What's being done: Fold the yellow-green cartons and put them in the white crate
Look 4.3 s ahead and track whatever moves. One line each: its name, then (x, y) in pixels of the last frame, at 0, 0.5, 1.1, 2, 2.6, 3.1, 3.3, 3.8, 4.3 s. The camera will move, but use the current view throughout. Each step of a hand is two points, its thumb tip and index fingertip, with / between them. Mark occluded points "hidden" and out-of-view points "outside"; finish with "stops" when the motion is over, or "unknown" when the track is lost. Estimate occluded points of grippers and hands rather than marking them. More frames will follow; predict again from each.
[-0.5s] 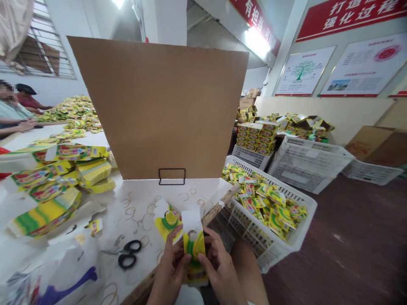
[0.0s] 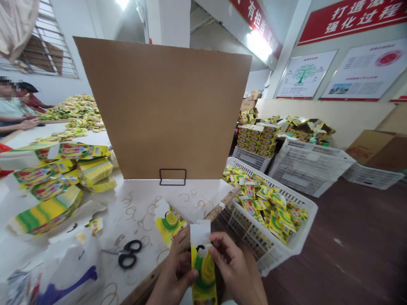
yellow-green carton: (203, 264) (203, 273) (207, 271) (272, 204) stops
yellow-green carton: (170, 223) (170, 223) (170, 223) (171, 232) (191, 243) (202, 268) (203, 270) stops
left hand: (198, 274)/(191, 232) (201, 265)/(202, 239) (205, 260)/(204, 237) (169, 237)/(171, 227) (189, 246)/(186, 233) (198, 269)/(196, 250) (197, 269)/(189, 229) (197, 263)/(194, 242) (202, 263)/(197, 240)
right hand: (210, 245)/(207, 239) (205, 254)/(202, 239) (210, 242)/(207, 239) (185, 226)/(185, 227) (196, 247)/(200, 254) (206, 252)/(204, 250) (207, 250)/(206, 255) (210, 254)/(202, 241) (202, 257)/(200, 237)

